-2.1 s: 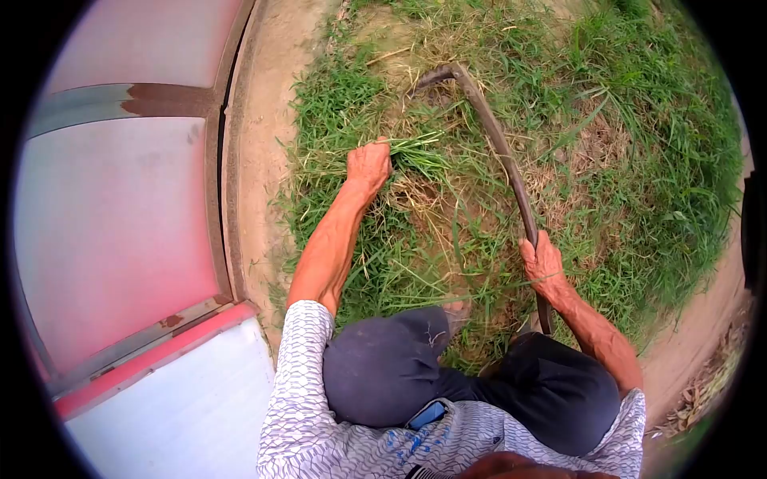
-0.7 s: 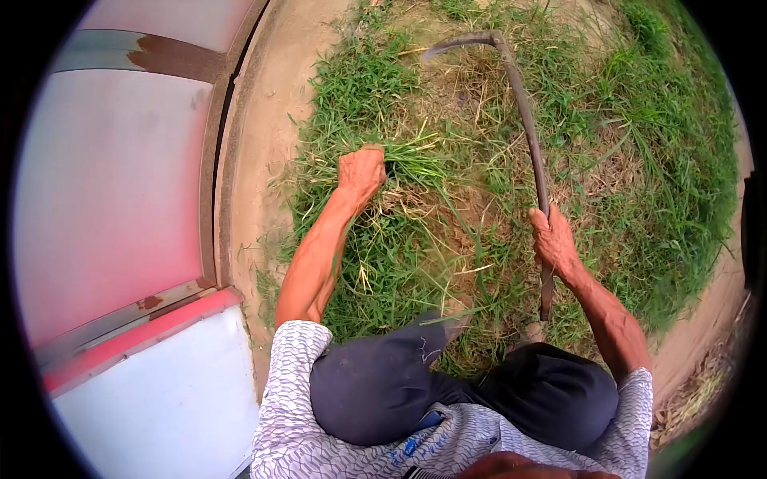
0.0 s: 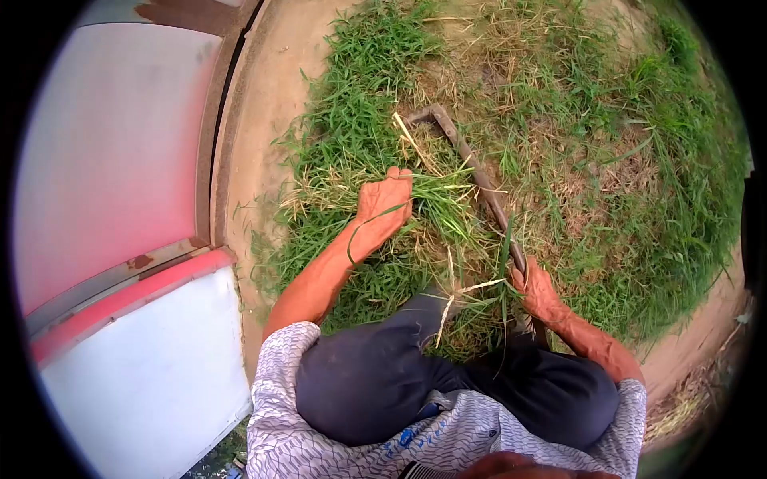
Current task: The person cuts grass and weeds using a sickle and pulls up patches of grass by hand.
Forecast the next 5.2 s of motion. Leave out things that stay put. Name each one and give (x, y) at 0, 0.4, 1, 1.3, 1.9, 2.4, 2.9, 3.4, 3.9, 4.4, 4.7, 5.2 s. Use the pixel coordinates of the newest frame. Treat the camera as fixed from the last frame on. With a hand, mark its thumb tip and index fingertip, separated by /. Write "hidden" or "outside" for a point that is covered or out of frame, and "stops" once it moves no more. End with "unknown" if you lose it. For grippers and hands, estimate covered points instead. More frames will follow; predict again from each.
sickle with long wooden handle: (482, 182) (511, 144) (494, 143) (488, 208) (521, 214) (498, 218) (520, 234) (499, 136) (446, 164) (463, 185) (506, 210) (465, 209)
bunch of cut grass with dry stalks: (417, 195) (398, 164) (391, 182) (387, 194) (397, 290) (419, 230) (412, 276) (363, 195) (360, 188) (378, 218) (380, 248) (368, 242)
left hand: (404, 198)/(404, 186) (385, 169)/(381, 147) (373, 185)/(369, 183) (367, 197)/(363, 196) (377, 296)/(375, 291) (408, 237)/(395, 190) (390, 268)/(389, 263) (349, 175)/(317, 148) (346, 192)/(340, 197) (363, 230)/(355, 228) (363, 259)/(355, 252) (348, 238)/(342, 237)
right hand: (514, 267)/(525, 268) (519, 233)/(529, 239) (504, 232)/(516, 233) (530, 294)/(540, 292) (547, 313)/(554, 310) (528, 308)/(537, 301) (550, 329)/(561, 324) (544, 243)/(560, 245) (495, 232)/(509, 226) (522, 262)/(534, 253) (558, 297)/(568, 290) (521, 274)/(530, 265)

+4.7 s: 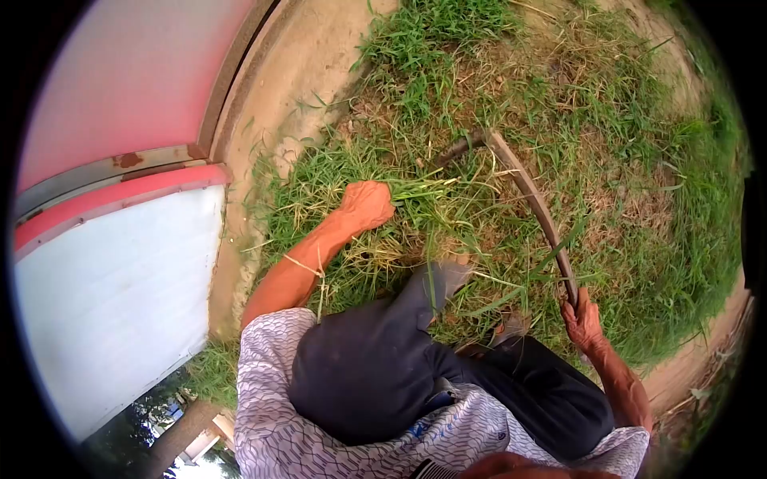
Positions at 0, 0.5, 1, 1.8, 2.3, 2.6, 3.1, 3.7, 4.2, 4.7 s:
sickle with long wooden handle: (536, 201) (496, 187) (503, 211) (527, 171) (533, 217) (485, 227) (507, 203) (533, 204) (451, 171) (450, 194)
bunch of cut grass with dry stalks: (401, 201) (388, 191) (403, 218) hidden hidden hidden hidden hidden hidden hidden
left hand: (380, 207)/(373, 198) (368, 182)/(362, 179) (380, 214)/(376, 210) (325, 320)/(323, 298) (400, 237)/(382, 199) (380, 242)/(371, 242) (375, 315)/(367, 312) (343, 194)/(341, 166) (332, 194)/(324, 191) (320, 238)/(313, 214)
right hand: (565, 300)/(573, 296) (533, 268)/(543, 262) (545, 290)/(556, 286) (563, 248)/(569, 244) (551, 302)/(560, 300) (524, 304)/(534, 299) (531, 301)/(541, 296) (540, 318)/(549, 316) (475, 262)/(490, 256) (487, 293)/(501, 282)

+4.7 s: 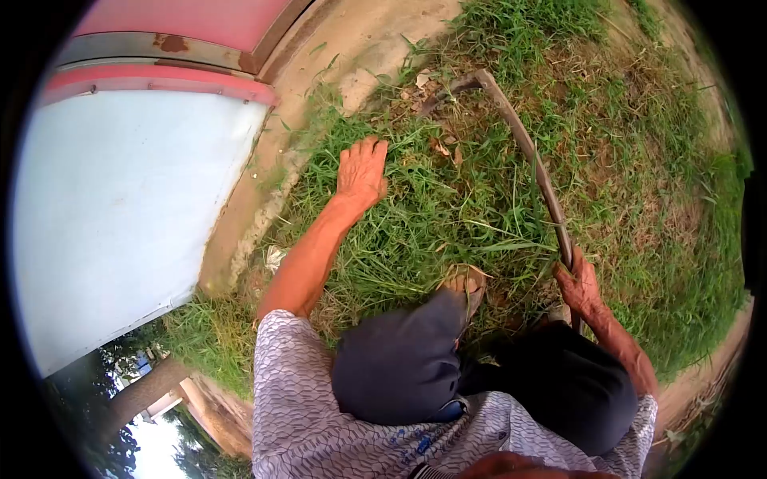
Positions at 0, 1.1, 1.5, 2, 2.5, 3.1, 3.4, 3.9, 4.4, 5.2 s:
sickle with long wooden handle: (535, 160) (472, 162) (473, 192) (462, 192) (441, 186) (497, 201) (503, 204) (536, 161) (538, 186) (536, 180)
left hand: (380, 180)/(379, 150) (358, 206)/(341, 167) (359, 221)/(345, 222) (380, 264)/(363, 264) (378, 277)/(363, 262) (386, 272)/(371, 274) (393, 306)/(386, 293) (283, 317)/(261, 301) (406, 254)/(400, 252) (288, 251)/(266, 256)
right hand: (557, 268)/(569, 260) (509, 247)/(522, 239) (535, 276)/(544, 267) (523, 266)/(533, 258) (510, 266)/(519, 255) (566, 274)/(572, 264) (568, 283)/(578, 279) (568, 268)/(578, 266) (558, 299)/(567, 297) (557, 294)/(566, 292)

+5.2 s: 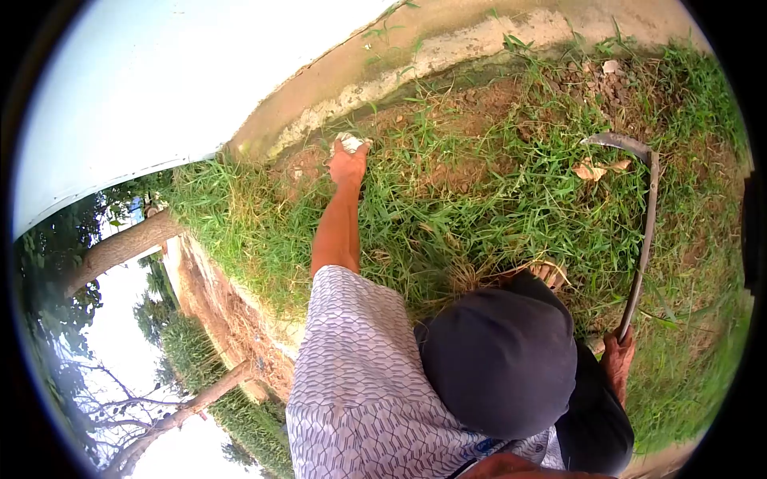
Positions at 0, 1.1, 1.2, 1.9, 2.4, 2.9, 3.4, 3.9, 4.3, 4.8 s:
sickle with long wooden handle: (650, 228) (649, 227) (650, 225) (648, 232) (646, 322) (690, 283) (678, 334) (683, 315) (674, 339) (679, 318)
crumpled white scrap: (352, 143) (317, 156) (317, 156) hidden hidden hidden hidden hidden hidden hidden
left hand: (368, 146)/(336, 141) (286, 186)/(266, 177) (277, 160)/(258, 150) (567, 244)/(578, 178) (552, 234)/(562, 209) (594, 249)/(638, 238) (635, 250)/(635, 240) (524, 252)/(502, 232) (582, 298)/(596, 291) (464, 223)/(441, 211)
right hand: (612, 334)/(616, 335) (612, 332)/(614, 333) (612, 334)/(615, 334) (609, 331)/(613, 333) (596, 389)/(599, 395) (619, 362)/(621, 366) (596, 384)/(597, 387) (609, 370)/(611, 371) (598, 386)/(599, 387) (600, 371)/(601, 370)

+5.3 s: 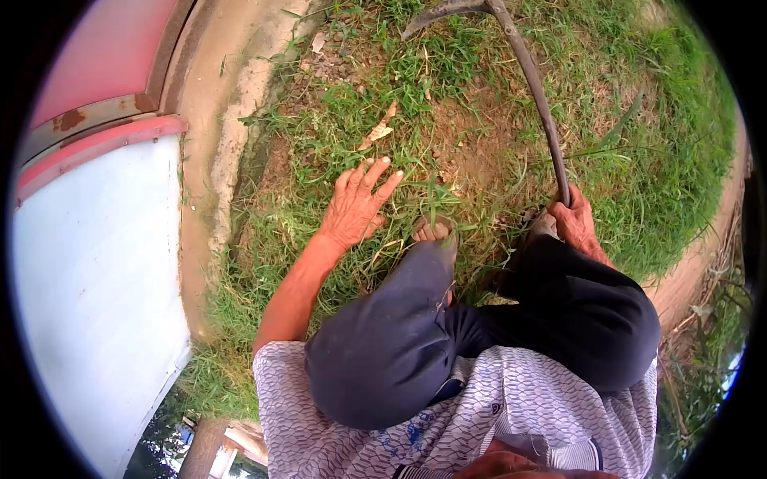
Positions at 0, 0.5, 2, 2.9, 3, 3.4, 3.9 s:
sickle with long wooden handle: (537, 91) (545, 117) (571, 77) stops
tuft of long green grass blades: hidden hidden hidden (525, 127) (526, 145) (500, 189) (423, 230)
left hand: (378, 214)/(396, 175) (421, 200)/(421, 184) (381, 189)/(368, 176) (365, 139)/(357, 126) (374, 165)/(367, 155) (379, 281)/(375, 272) (395, 244)/(385, 226)
right hand: (553, 207)/(559, 206) (551, 236)/(556, 234) (584, 179)/(591, 173) (525, 143)/(529, 163) (529, 162)/(535, 184) (540, 213)/(548, 211) (476, 239)/(473, 213)

